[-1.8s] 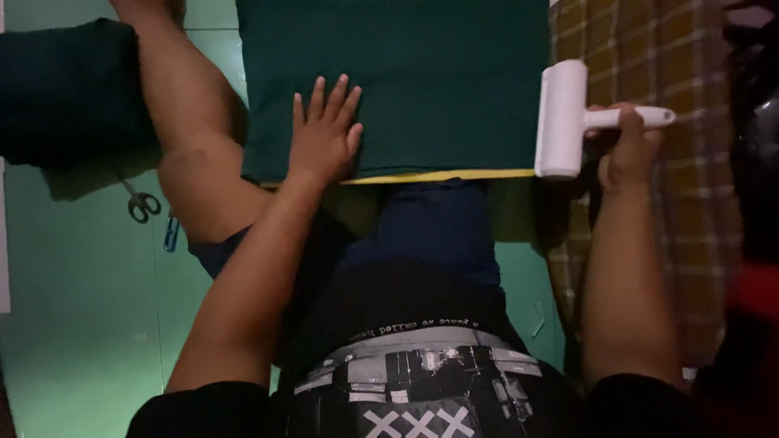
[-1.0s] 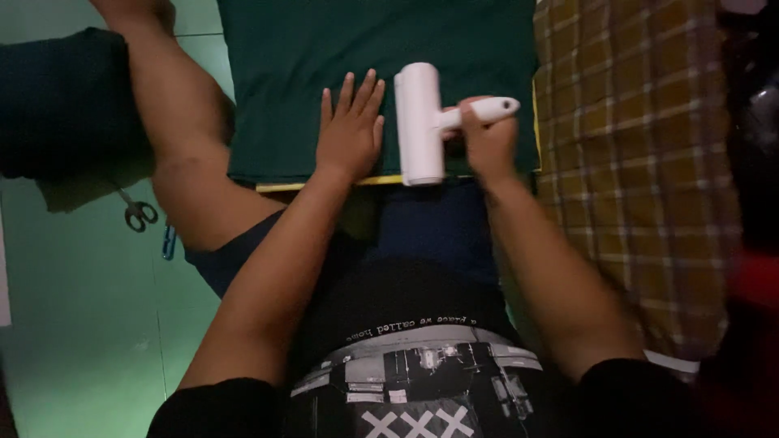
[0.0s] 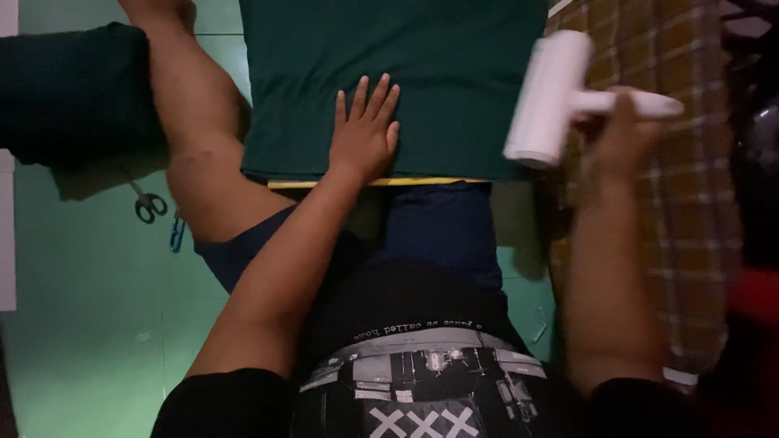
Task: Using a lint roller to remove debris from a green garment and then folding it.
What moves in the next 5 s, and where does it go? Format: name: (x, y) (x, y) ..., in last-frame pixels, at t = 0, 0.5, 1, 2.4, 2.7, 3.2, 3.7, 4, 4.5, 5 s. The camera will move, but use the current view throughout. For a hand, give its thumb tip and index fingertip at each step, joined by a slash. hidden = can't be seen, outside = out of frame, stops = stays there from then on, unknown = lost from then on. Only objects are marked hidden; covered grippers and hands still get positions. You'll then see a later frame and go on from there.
white lint roller: (562, 101) (528, 124) (493, 107) (509, 118) (564, 118) (423, 122) (553, 113) (412, 109) (540, 103) (421, 122)
left hand: (397, 125)/(398, 87) (398, 125)/(399, 88) (400, 126)/(401, 87) (375, 120)/(373, 82) (374, 120)/(372, 80) (370, 120)/(373, 82) stops
right hand: (621, 92)/(626, 95) (571, 114)/(570, 112) (542, 98)/(548, 95) (547, 102)/(557, 105) (607, 102)/(613, 100) (441, 110)/(443, 110) (585, 104)/(597, 103) (437, 94)/(443, 96) (576, 91)/(582, 96) (444, 103)/(450, 107)

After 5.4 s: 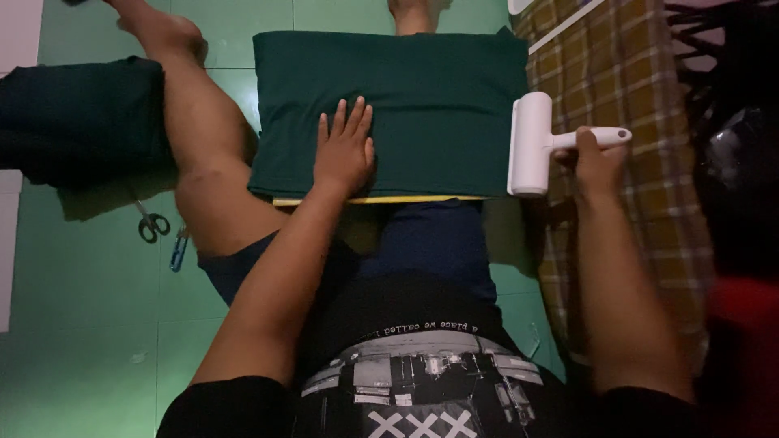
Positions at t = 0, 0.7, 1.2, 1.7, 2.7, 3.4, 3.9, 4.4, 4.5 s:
white lint roller: (542, 144) (496, 141) (417, 152) (530, 146) (509, 124) (512, 106) (509, 98) (363, 130) (344, 131)
left hand: (369, 140)/(370, 109) (368, 140)/(369, 108) (366, 137)/(368, 106) (368, 140)/(367, 106) (400, 142)/(393, 105) (443, 147)/(439, 110) (369, 217)/(364, 177) (385, 162)/(387, 162) (374, 163)/(370, 158)
right hand: (570, 133)/(577, 135) (527, 127)/(541, 128) (444, 140)/(452, 140) (574, 135)/(573, 137) (561, 118)/(557, 121) (557, 91)/(550, 93) (559, 92)/(550, 96) (397, 179)/(393, 156) (388, 193)/(382, 160)

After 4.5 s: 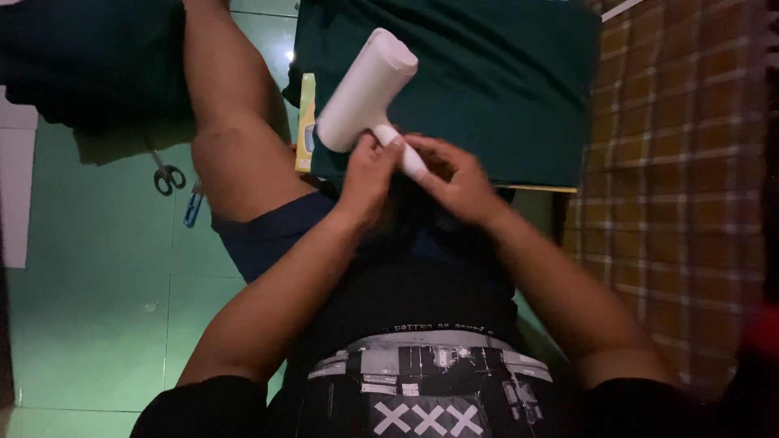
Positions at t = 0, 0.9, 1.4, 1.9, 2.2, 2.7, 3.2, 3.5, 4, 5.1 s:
white lint roller: (371, 101) (443, 122) (380, 119) (463, 101) (417, 103) (419, 98) (389, 122) (297, 120) (326, 81) (373, 89)
left hand: (399, 140)/(396, 134) (419, 124)/(419, 142) (353, 112)/(337, 131) (444, 88)/(435, 109) (401, 94)/(385, 102) (389, 84)/(373, 109) (364, 115)/(356, 134) (267, 109)/(251, 126) (281, 72)/(271, 83) (329, 98)/(327, 114)
right hand: (412, 175)/(409, 138) (495, 78)/(507, 40) (493, 79)/(506, 42) (501, 99)/(502, 65) (494, 103)/(501, 64) stops

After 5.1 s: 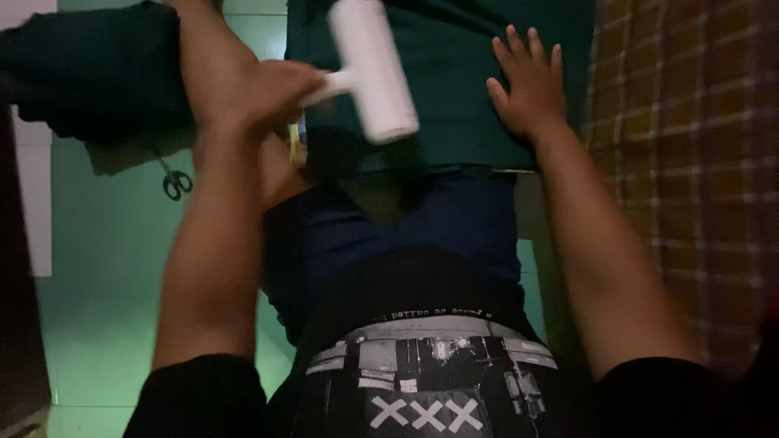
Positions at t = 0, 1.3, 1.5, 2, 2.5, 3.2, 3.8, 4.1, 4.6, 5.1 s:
white lint roller: (363, 75) (420, 112) (343, 110) (352, 74) (345, 99) (439, 92) (311, 98) (418, 72) (290, 88) (429, 101)
left hand: (319, 88)/(319, 104) (392, 109)/(385, 128) (308, 106)/(304, 129) (308, 77)/(310, 90) (312, 99)/(309, 115) (407, 89)/(403, 111) (273, 98)/(273, 118) (388, 72)/(384, 97) (257, 86)/(245, 113) (405, 97)/(400, 115)

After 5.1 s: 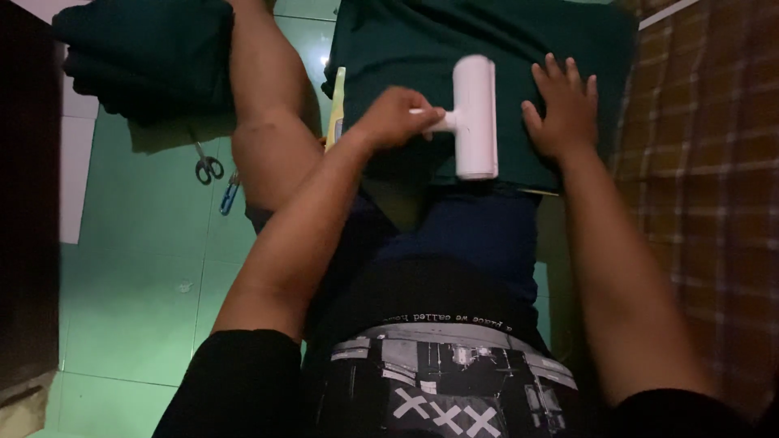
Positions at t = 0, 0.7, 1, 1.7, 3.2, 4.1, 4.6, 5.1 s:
white lint roller: (465, 119) (299, 105) (401, 86) (321, 104) (246, 54) (203, 84) (202, 158) (202, 158)
dark green T-shirt: (477, 92) (477, 92) (477, 92) (477, 92) (477, 92) (477, 92) (495, 85) (485, 93)
left hand: (442, 113)/(434, 129) (266, 96)/(234, 115) (361, 80)/(363, 96) (290, 95)/(270, 120) (212, 82)/(200, 79) (226, 119)/(187, 73) (402, 75)/(407, 45) (415, 109)/(402, 111)
right hand: (524, 103)/(534, 64) (522, 103)/(533, 65) (523, 103)/(533, 64) (523, 105)/(535, 66) (527, 103)/(537, 64) (527, 98)/(546, 58) (504, 170)/(508, 178) (549, 101)/(573, 44)

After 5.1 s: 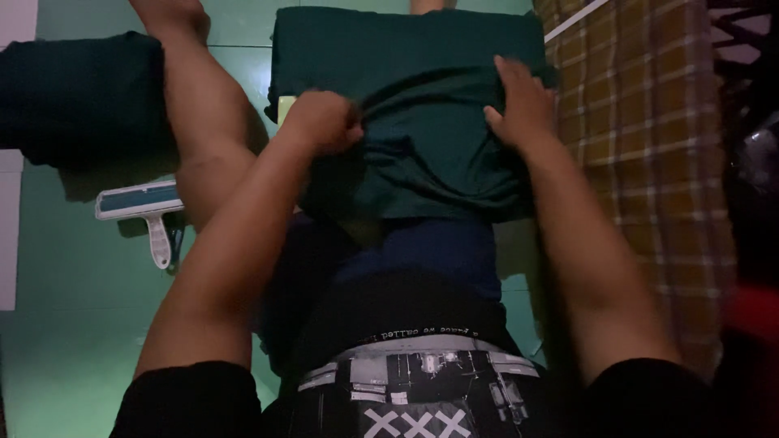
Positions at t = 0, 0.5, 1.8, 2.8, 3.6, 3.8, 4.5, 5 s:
dark green T-shirt: (411, 117) (413, 119) (414, 134) (372, 146) (385, 158) (401, 162) (397, 153) (398, 126)
left hand: (360, 129)/(349, 132) (340, 131)/(336, 127) (350, 74)/(336, 42) (396, 139)/(395, 111) (317, 128)/(321, 115) (338, 181)/(333, 157) (303, 138)/(283, 114) (230, 80)/(246, 48)
right hand: (486, 109)/(498, 55) (502, 142)/(505, 147) (494, 103)/(515, 59) (409, 101)/(369, 58) (418, 149)/(419, 127) (460, 147)/(466, 137) (537, 110)/(519, 101) (537, 82)/(545, 63)

